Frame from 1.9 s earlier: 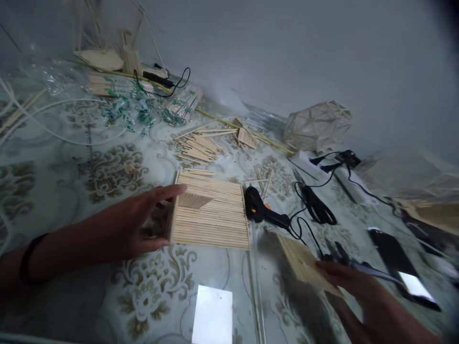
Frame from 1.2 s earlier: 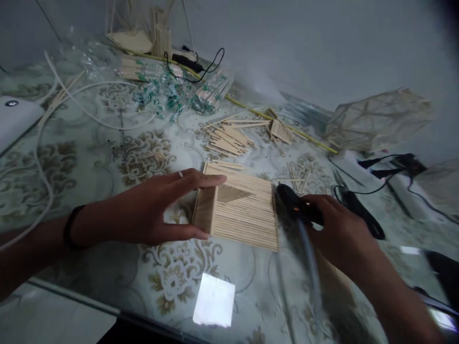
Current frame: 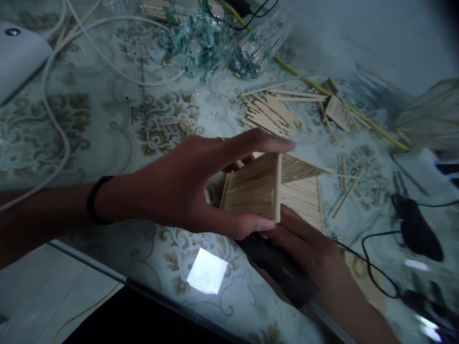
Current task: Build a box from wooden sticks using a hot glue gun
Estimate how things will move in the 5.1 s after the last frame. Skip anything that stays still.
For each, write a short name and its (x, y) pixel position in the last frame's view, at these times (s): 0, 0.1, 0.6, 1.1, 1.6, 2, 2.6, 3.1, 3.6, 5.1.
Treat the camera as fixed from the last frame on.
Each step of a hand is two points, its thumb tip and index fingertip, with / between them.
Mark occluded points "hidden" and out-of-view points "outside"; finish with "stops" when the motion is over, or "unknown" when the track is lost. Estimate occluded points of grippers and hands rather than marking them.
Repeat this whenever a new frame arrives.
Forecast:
black hot glue gun: (278, 267) (278, 267) (283, 266) (287, 265) (283, 265) (282, 267) (289, 269) (297, 269) (290, 268) (299, 273)
left hand: (254, 212)/(291, 153) (257, 210)/(289, 153) (260, 221)/(295, 156) (261, 219)/(291, 156) (256, 224)/(310, 163) (258, 228)/(306, 165) (262, 229)/(292, 158) (260, 229)/(297, 157) (258, 234)/(294, 159) (257, 233)/(308, 162)
right hand: (256, 235)/(264, 252) (256, 235)/(263, 253) (255, 236)/(261, 252) (258, 239)/(259, 248) (257, 237)/(263, 251) (254, 239)/(263, 257) (263, 240)/(270, 260) (272, 241)/(280, 263) (264, 241)/(269, 253) (272, 246)/(281, 265)

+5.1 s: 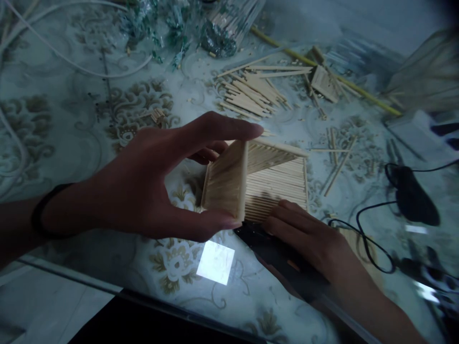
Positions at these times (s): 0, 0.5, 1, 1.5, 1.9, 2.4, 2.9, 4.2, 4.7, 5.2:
flat wooden stick panel: (358, 251) (358, 251) (358, 251) (358, 251) (358, 251) (358, 251) (358, 251) (446, 280) (428, 270) hidden
black hot glue gun: (284, 260) (290, 261) (296, 262) (300, 262) (300, 260) (333, 262) (317, 170) stops
left hand: (230, 226)/(272, 141) (233, 220)/(265, 137) (230, 214)/(255, 136) (232, 220)/(254, 135) (235, 225)/(257, 136) (224, 215)/(249, 135) (205, 198)/(230, 138) (203, 192)/(223, 138) (198, 194)/(226, 138) (207, 198)/(237, 141)
right hand: (259, 235)/(269, 253) (262, 237)/(272, 253) (274, 238)/(282, 258) (282, 236)/(290, 259) (280, 240)/(290, 261) (300, 236)/(298, 241) (344, 188)/(346, 172) (371, 260)/(358, 268) (347, 251)/(354, 237) outside/(441, 292)

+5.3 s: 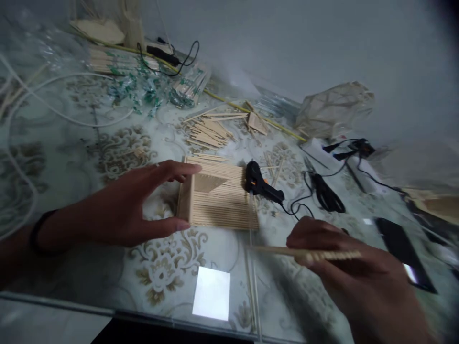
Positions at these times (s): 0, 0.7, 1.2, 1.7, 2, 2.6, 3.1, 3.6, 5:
flat wooden stick panel: (305, 253) (212, 235) (210, 239) (210, 233) (212, 228) stops
left hand: (181, 214)/(195, 173) (155, 202)/(202, 173) (154, 204)/(202, 174) (179, 224)/(205, 174) (184, 220)/(207, 175) (182, 219)/(202, 172) (185, 221)/(202, 171) (185, 227)/(204, 172) (172, 221)/(195, 183)
right hand: (291, 252)/(291, 254) (219, 235)/(204, 232) (217, 241)/(202, 232) (216, 232)/(199, 229) (214, 227)/(202, 228) (208, 228)/(203, 228) (206, 228)/(206, 229) (205, 226)/(205, 229) (220, 221)/(214, 227)

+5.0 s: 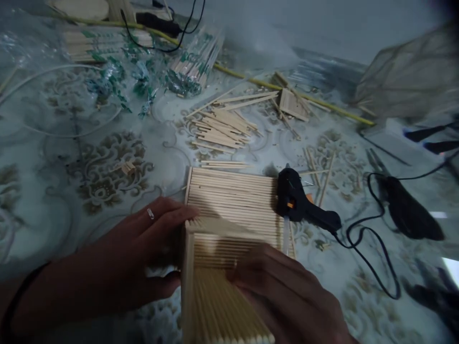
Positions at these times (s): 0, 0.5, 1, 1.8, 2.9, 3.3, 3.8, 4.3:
flat wooden stick panel: (226, 308) (215, 286) (221, 298) (225, 299) (228, 292) (233, 290) (227, 297) (225, 294)
left hand: (173, 260)/(199, 217) (175, 261)/(200, 219) (177, 260)/(194, 215) (190, 289)/(193, 211) (192, 317)/(203, 222) (181, 289)/(199, 217) (178, 284)/(197, 231) (176, 278)/(196, 229)
right hand: (238, 280)/(228, 288) (228, 274)/(212, 273) (239, 279)/(230, 288) (236, 292)/(231, 299) (237, 285)/(232, 294) (237, 281)/(236, 295) (235, 286)/(232, 304) (233, 283)/(235, 297)

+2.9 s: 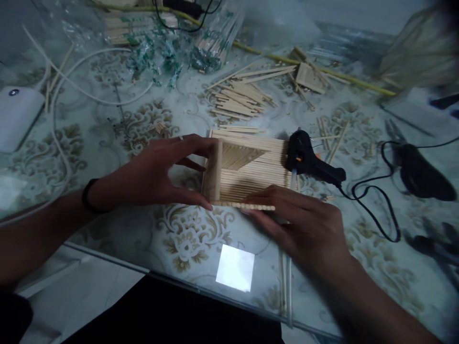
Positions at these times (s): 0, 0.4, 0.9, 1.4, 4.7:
black hot glue gun: (308, 161) (308, 161) (308, 161) (308, 161) (252, 192)
left hand: (217, 205)/(226, 152) (207, 199)/(221, 151) (203, 201)/(220, 158) (202, 198)/(219, 159) (203, 195)/(224, 154)
right hand: (249, 208)/(245, 211) (249, 207)/(248, 212) (248, 205)/(245, 214) (246, 204)/(247, 213) (246, 198)/(228, 179)

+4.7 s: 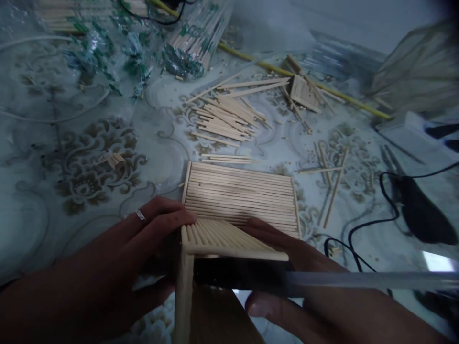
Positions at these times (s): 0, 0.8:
left hand: (175, 272)/(203, 215) (169, 266)/(199, 225)
right hand: (236, 301)/(210, 241) (229, 296)/(210, 255)

